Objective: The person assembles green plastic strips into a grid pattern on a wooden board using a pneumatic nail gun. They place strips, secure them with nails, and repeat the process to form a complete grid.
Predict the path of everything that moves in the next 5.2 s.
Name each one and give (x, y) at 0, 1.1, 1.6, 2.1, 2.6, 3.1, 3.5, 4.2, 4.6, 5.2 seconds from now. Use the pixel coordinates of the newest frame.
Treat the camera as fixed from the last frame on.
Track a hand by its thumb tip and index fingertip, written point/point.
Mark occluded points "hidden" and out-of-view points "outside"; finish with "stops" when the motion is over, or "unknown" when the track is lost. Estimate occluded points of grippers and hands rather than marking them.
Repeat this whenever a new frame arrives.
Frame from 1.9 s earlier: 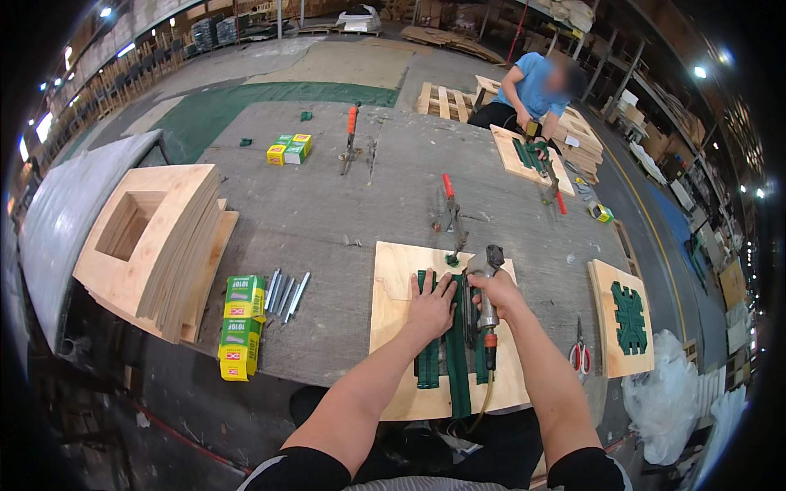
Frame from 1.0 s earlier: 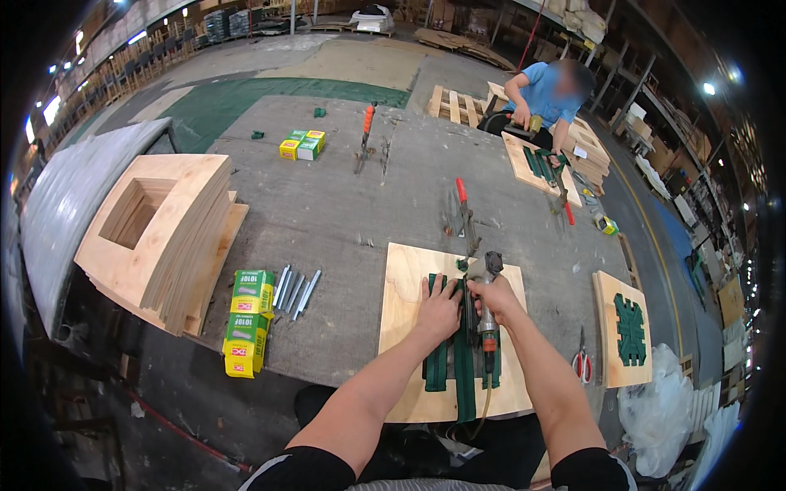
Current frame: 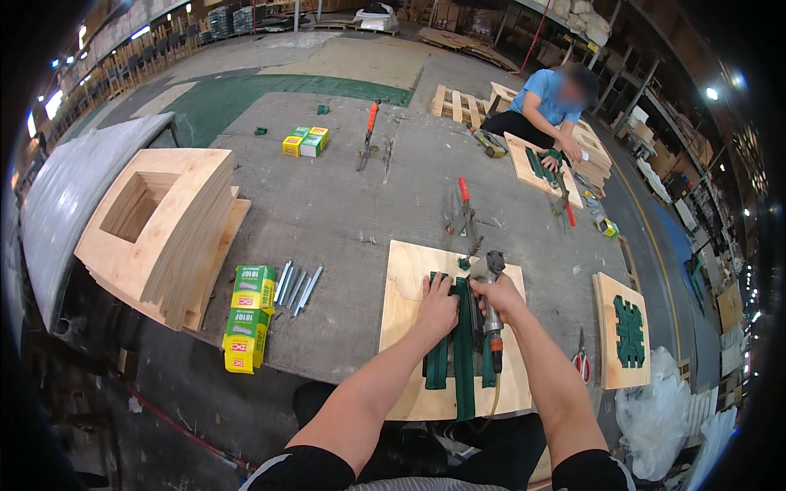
silver pneumatic nail gun: (489, 306) (552, 344) (562, 348) stops
long green webbing strip: (464, 389) (453, 397) (447, 402) (455, 419) (447, 406) (448, 411) (447, 415) stops
left hand: (455, 305)/(455, 299) (451, 304)/(449, 295) (455, 423)/(448, 408) (460, 435)/(462, 438) (433, 442)/(436, 430) (438, 414)/(471, 384) (438, 409)/(468, 392) (433, 410)/(468, 397) stops
right hand: (471, 282)/(475, 284) (558, 339)/(563, 337) (529, 387)/(529, 379) (475, 387)/(456, 393) (456, 381)/(442, 393) (450, 412)/(441, 424) (451, 421)/(441, 433) (454, 431)/(443, 442) (453, 433)/(443, 444) (446, 431)/(438, 445)

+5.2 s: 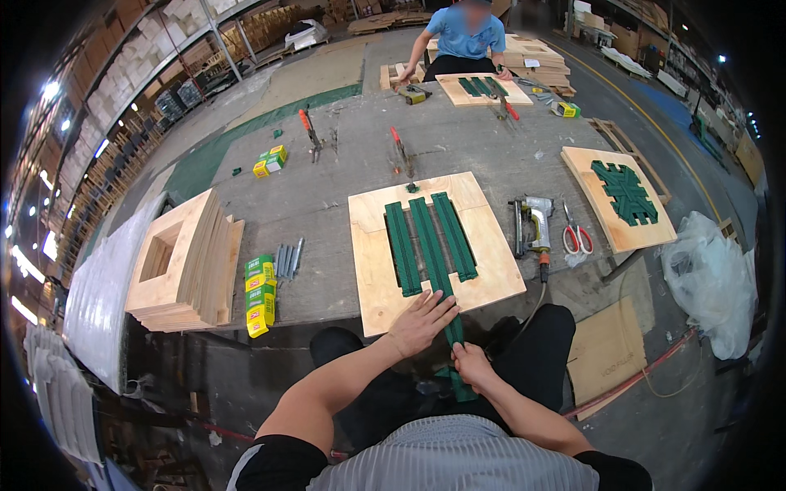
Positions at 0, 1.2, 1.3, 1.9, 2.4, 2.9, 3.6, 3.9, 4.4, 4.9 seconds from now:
silver pneumatic nail gun: (537, 223) (537, 223) (537, 223) (544, 226) (493, 267) (456, 297) (442, 299) (430, 304) (488, 312) (483, 304)
long green webbing strip: (454, 334) (455, 325) (455, 321) (462, 314) (462, 310) (467, 312) (470, 311) (463, 303) (457, 320) (425, 307)
left hand: (434, 329)/(458, 306) (457, 328)/(452, 314) (452, 324)/(448, 307) (454, 318)/(453, 304) (451, 312)/(450, 302) (456, 315)/(455, 304) (436, 305)/(439, 293) (434, 309)/(429, 295) (464, 322)/(472, 323) (432, 259)/(440, 270)
right hand: (455, 344)/(453, 360) (454, 337)/(454, 334) (464, 340)/(467, 336) (542, 229)/(552, 227) (493, 251)/(504, 253) (459, 301)/(463, 296) (449, 304)/(455, 296) (439, 308)/(442, 300) (488, 301)/(495, 296) (474, 304)/(479, 300)

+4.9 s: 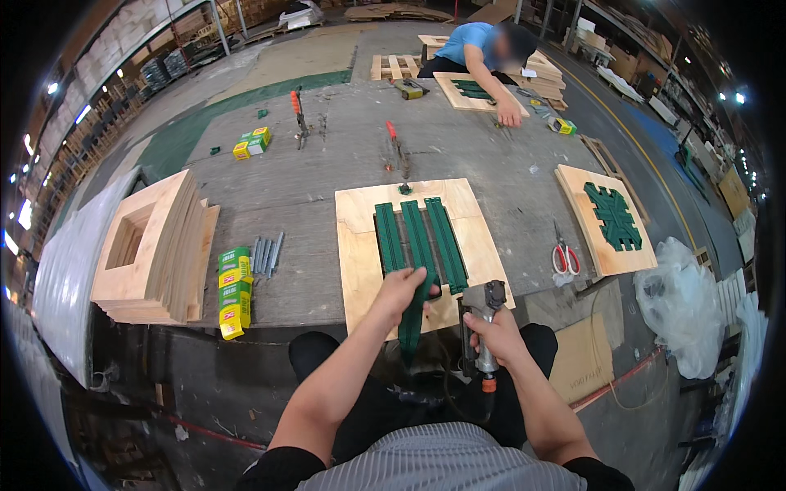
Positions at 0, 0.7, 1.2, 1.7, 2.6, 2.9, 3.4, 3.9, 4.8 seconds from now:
silver pneumatic nail gun: (483, 325) (459, 314) (451, 315) (454, 318) (526, 248) (533, 246) stops
red-handled scissors: (562, 252) (562, 252) (562, 252) (562, 252) (562, 252) (559, 251) (547, 265) (467, 296) (504, 263)
long green webbing strip: (413, 317) (417, 311) (419, 311) (418, 312) (425, 325) (425, 325) (405, 320) (409, 318) (372, 320)
left hand: (424, 269)/(430, 280) (426, 260)/(434, 270) (428, 258)/(438, 270) (428, 258)/(435, 270) (426, 304)/(418, 313) (428, 306)/(422, 307) (404, 265)/(414, 276) (415, 266)/(420, 279) (366, 290)/(369, 282)
right hand: (465, 318)/(469, 314) (443, 312)/(450, 313) (439, 313)/(446, 312) (446, 310)/(449, 308) (520, 245)/(529, 256) (554, 265)/(566, 246) (535, 269)/(540, 248) (468, 311)/(465, 287) (500, 271)/(506, 256)

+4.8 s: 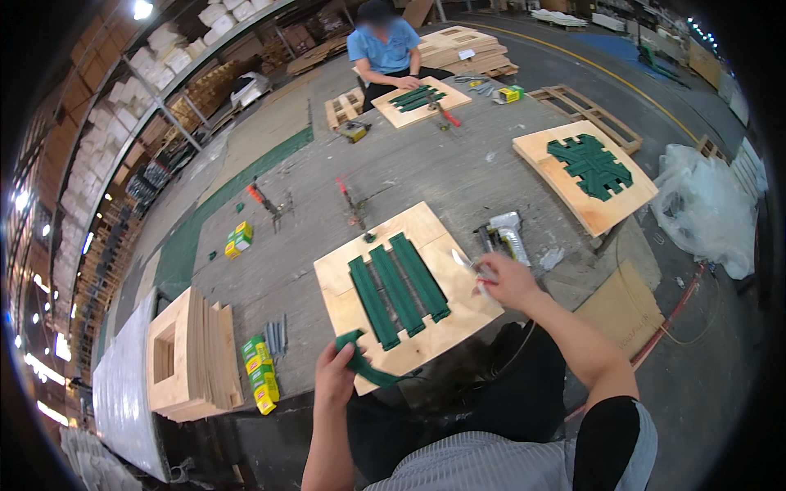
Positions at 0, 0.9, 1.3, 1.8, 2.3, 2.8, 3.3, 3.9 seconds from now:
red-handled scissors: (478, 273) (554, 226) stops
plywood frame with green strips: (399, 291) (399, 291) (399, 291) (399, 291) (399, 291) (406, 286) (375, 299) (373, 331)
long green webbing strip: (366, 368) (393, 335) (390, 326) (390, 323) (396, 327) (419, 361) (423, 393) (366, 434)
red-handled toggle clamp: (351, 206) (351, 206) (368, 201) (354, 188) (341, 186) stops
left hand: (350, 345)/(355, 336) (383, 315)/(380, 302) (391, 327)/(390, 296) (390, 320)/(387, 293) (388, 306)/(384, 294) (422, 349)/(428, 340) (404, 370)/(420, 360) (357, 406)/(358, 379)
right hand: (479, 281)/(481, 263) (425, 210)/(423, 202) (341, 182)/(346, 174) (323, 149)/(330, 159) (395, 206)/(393, 208) (500, 315)/(506, 309) (487, 311)/(476, 312) (473, 308)/(445, 318)

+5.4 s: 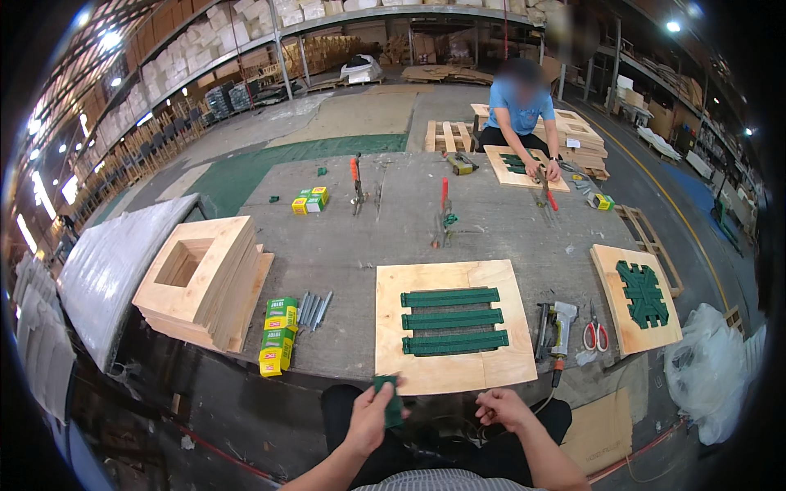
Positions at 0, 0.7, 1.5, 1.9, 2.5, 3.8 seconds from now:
long green webbing strip: (388, 403) (419, 370) (419, 365) (420, 368) (415, 370) (429, 379)
red-handled toggle clamp: (445, 211) (442, 219) (454, 242) (452, 241) (443, 227) (443, 227)
left hand: (388, 385)/(400, 377) (422, 348)/(428, 330) (421, 354)/(431, 330) (422, 353)/(431, 331) (415, 333)/(418, 319) (427, 342)/(423, 335)
right hand: (480, 394)/(479, 401) (432, 187)/(440, 171) (424, 192)/(436, 186) (429, 193)/(440, 191) (489, 376)/(488, 363) (446, 416)/(453, 401)

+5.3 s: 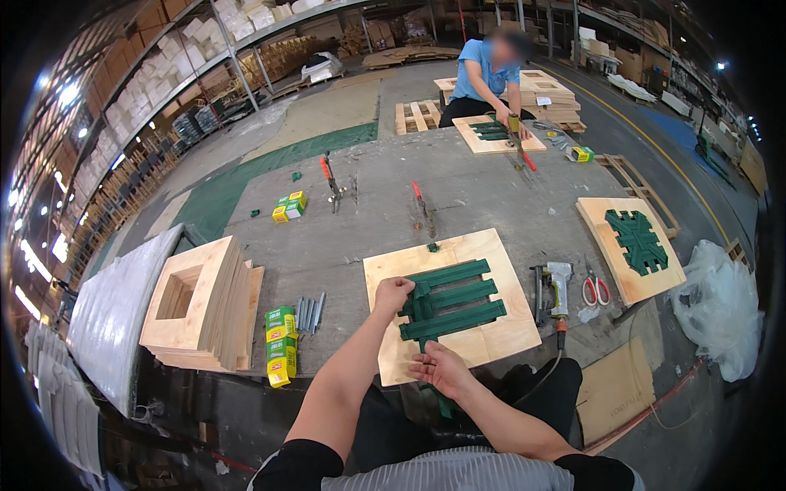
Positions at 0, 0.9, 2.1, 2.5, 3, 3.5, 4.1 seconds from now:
long green webbing strip: (427, 345) (429, 350) (420, 320) (414, 311) (421, 312) (421, 313) (428, 324)
left hand: (414, 282)/(414, 285) (416, 283)/(413, 281) (403, 275)/(401, 267) (404, 266)/(407, 258) (408, 266)/(405, 262) stops
right hand: (429, 342)/(421, 343) (421, 286)/(408, 290) (403, 346)/(404, 334) (408, 348)/(407, 335) (416, 353)/(413, 342) (418, 362)/(416, 353) (416, 272)/(415, 266)

